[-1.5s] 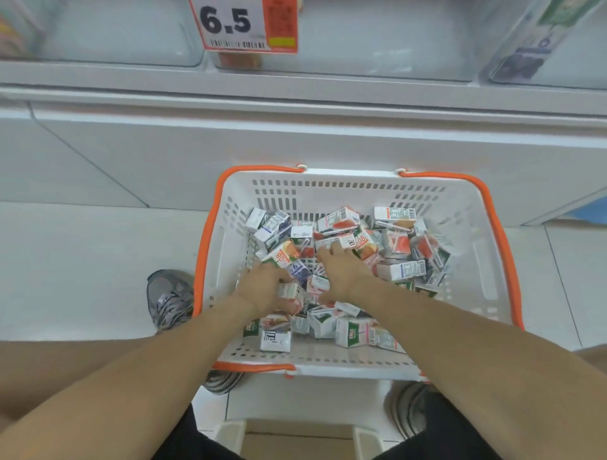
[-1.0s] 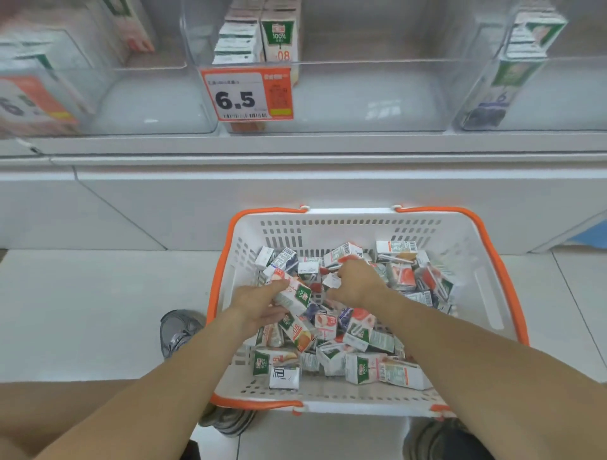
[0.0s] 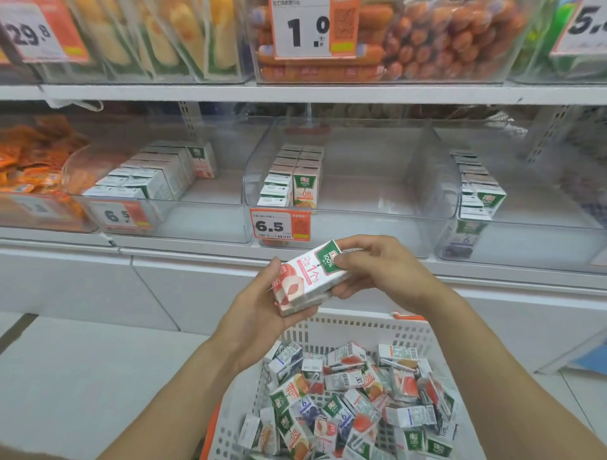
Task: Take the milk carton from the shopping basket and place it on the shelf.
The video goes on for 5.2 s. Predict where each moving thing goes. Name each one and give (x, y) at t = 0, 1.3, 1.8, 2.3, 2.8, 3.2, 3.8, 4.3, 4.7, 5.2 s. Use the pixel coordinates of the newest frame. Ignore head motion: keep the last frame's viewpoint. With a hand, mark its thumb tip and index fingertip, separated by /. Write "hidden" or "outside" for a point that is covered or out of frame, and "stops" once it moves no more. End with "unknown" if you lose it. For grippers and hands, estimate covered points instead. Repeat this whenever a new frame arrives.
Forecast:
peach drink carton: (303, 301) (244, 199) (213, 166) (212, 164) (198, 164) (195, 168) stops
peach drink carton: (309, 273) (241, 191) (208, 174) (212, 176) (196, 174) (191, 179) stops
grape drink carton: hidden hidden hidden hidden hidden hidden hidden hidden (292, 413) (323, 339)
peach drink carton: hidden hidden hidden hidden hidden hidden (361, 436) (359, 438) (360, 441) (366, 342)
left hand: (285, 260)/(305, 270) (169, 180)/(207, 165) (146, 212)/(143, 199) (155, 215)/(139, 200) (156, 215)/(138, 199) (186, 209)/(188, 199) outside/(303, 456) outside/(293, 440) (287, 429)/(293, 392) (315, 325)/(313, 337)
right hand: (336, 262)/(327, 257) (196, 192)/(212, 163) (171, 175)/(179, 147) (188, 179)/(189, 144) (167, 168)/(174, 143) (265, 306)/(252, 305) (376, 441)/(373, 435) outside/(356, 423) outside/(351, 431) (380, 350)/(367, 343)

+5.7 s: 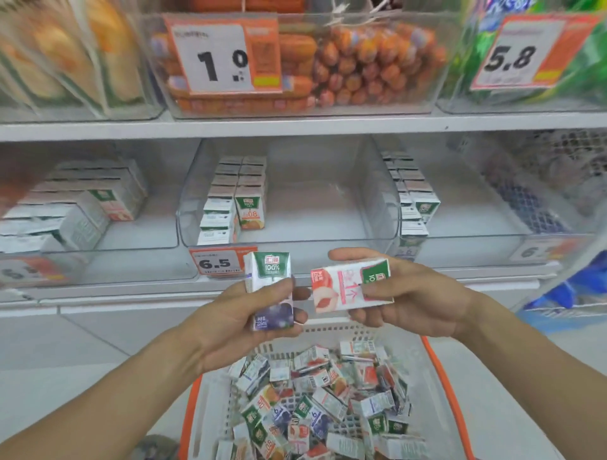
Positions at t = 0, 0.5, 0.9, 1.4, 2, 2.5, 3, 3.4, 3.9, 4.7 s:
grape drink carton: (269, 290) (134, 244) outside outside (117, 237) (378, 202) (442, 219) (433, 222) stops
peach drink carton: (351, 285) (224, 240) (90, 210) (104, 210) stops
grape drink carton: (373, 404) (373, 404) (373, 404) (373, 404) (373, 404) (373, 404) (373, 404) (373, 404) (373, 404) (363, 397)
left hand: (303, 291)/(309, 287) (184, 243)/(190, 234) (26, 237)/(22, 242) outside/(40, 240) (112, 214)/(159, 227) (327, 248)/(306, 224) (319, 257)/(310, 251) (318, 256)/(310, 254) (350, 334)/(345, 325) (319, 396)/(312, 367)
right hand: (361, 295)/(331, 263) (243, 237)/(245, 226) (87, 205)/(99, 185) (102, 207)/(101, 186) (161, 235)/(166, 215) (397, 208)/(406, 182) (437, 225)/(450, 204) (430, 222)/(445, 202) (404, 315)/(404, 314) (356, 404)/(365, 384)

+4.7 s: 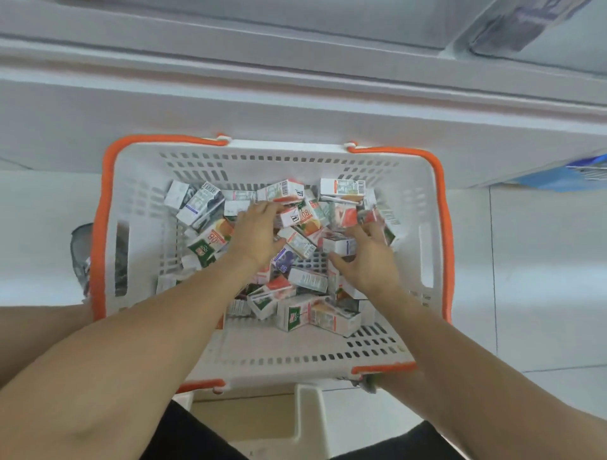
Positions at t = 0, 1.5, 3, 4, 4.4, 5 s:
grape drink carton: (339, 245) outside outside outside stops
peach drink carton: (287, 217) hidden outside outside outside hidden
left hand: (286, 238)/(280, 206) (477, 124)/outside unknown

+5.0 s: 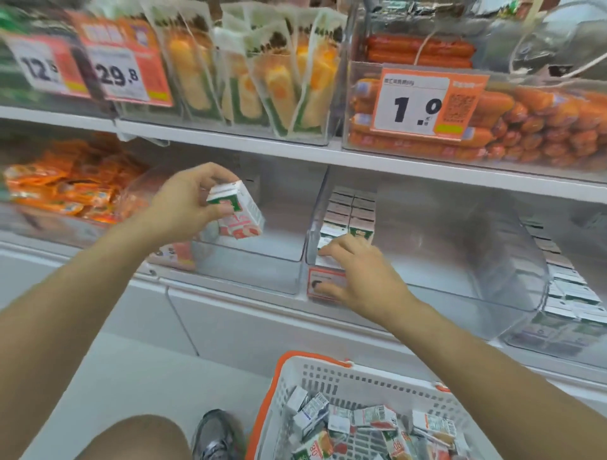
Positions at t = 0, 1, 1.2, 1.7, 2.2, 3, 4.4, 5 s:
peach drink carton: (236, 210) (221, 225) (221, 225) (221, 225) (221, 225) (221, 225) (221, 225) hidden
grape drink carton: (311, 412) (311, 412) (311, 412) (316, 405) (321, 399) (333, 382) (258, 336) (209, 289)
peach drink carton: (375, 416) (375, 416) (375, 416) (375, 416) (367, 427) (373, 379) (312, 330) (210, 219)
left hand: (231, 212)/(239, 188) (313, 288)/(317, 284) (352, 381)/(352, 376) (318, 420)/(305, 393) (310, 430)/(308, 406) (336, 372)/(342, 365) (277, 314)/(275, 297) (214, 267)/(205, 255)
right hand: (317, 286)/(321, 255) (365, 339)/(362, 335) (395, 404)/(385, 396) (397, 427)/(392, 413) (389, 437)/(378, 411) (378, 387)/(379, 377) (315, 329)/(321, 303) (209, 218)/(220, 200)

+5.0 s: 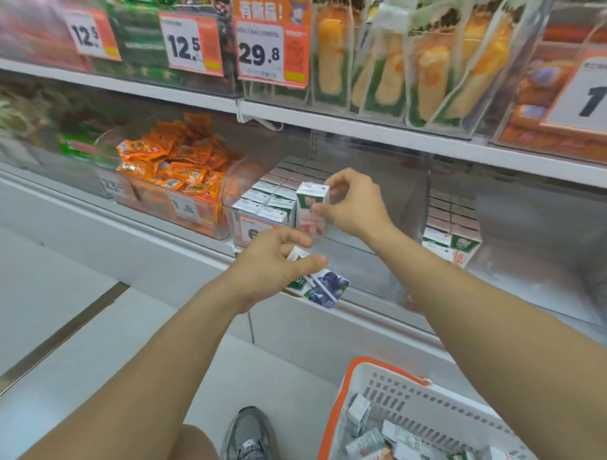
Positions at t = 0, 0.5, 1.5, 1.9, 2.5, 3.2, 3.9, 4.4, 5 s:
grape drink carton: (316, 279) (306, 276) outside outside outside outside stops
peach drink carton: (312, 208) (304, 221) (307, 228) stops
left hand: (326, 258)/(312, 244) (328, 280)/(306, 240) outside/(606, 286) outside outside outside outside outside/(460, 447) outside
right hand: (312, 207)/(325, 190) (305, 218)/(324, 203) outside outside outside outside outside outside/(527, 459) outside

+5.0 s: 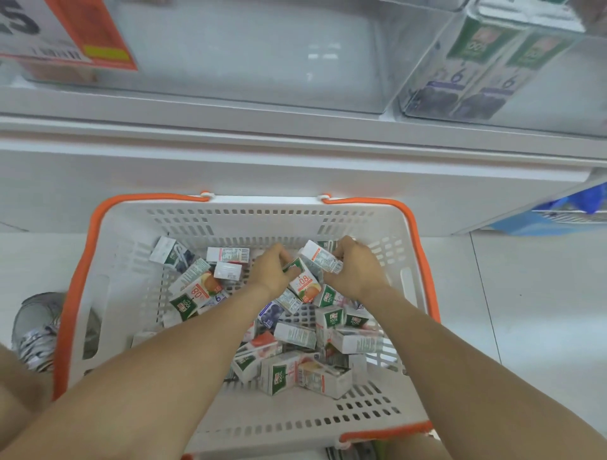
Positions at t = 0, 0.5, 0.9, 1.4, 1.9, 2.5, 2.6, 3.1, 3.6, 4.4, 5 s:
orange drink carton: (302, 280) (288, 279) (254, 214) (178, 110) (217, 148) (199, 181) (199, 188) (168, 112) hidden outside outside
orange drink carton: (322, 258) (327, 260) (307, 163) (305, 83) (282, 129) (233, 204) (230, 216) (176, 162) outside outside outside
left hand: (300, 268)/(291, 263) (290, 274)/(282, 272) (251, 180)/(263, 182) outside/(212, 42) (281, 106)/(275, 117) (219, 200)/(256, 94) (214, 213)/(259, 94) (168, 136)/outside outside outside unknown
right hand: (326, 276)/(337, 258) (322, 267)/(328, 262) (308, 240)/(311, 156) (285, 206)/outside (240, 232)/(250, 57) (253, 216)/(258, 129) (254, 232)/(242, 114) (220, 198)/(240, 72) outside outside outside

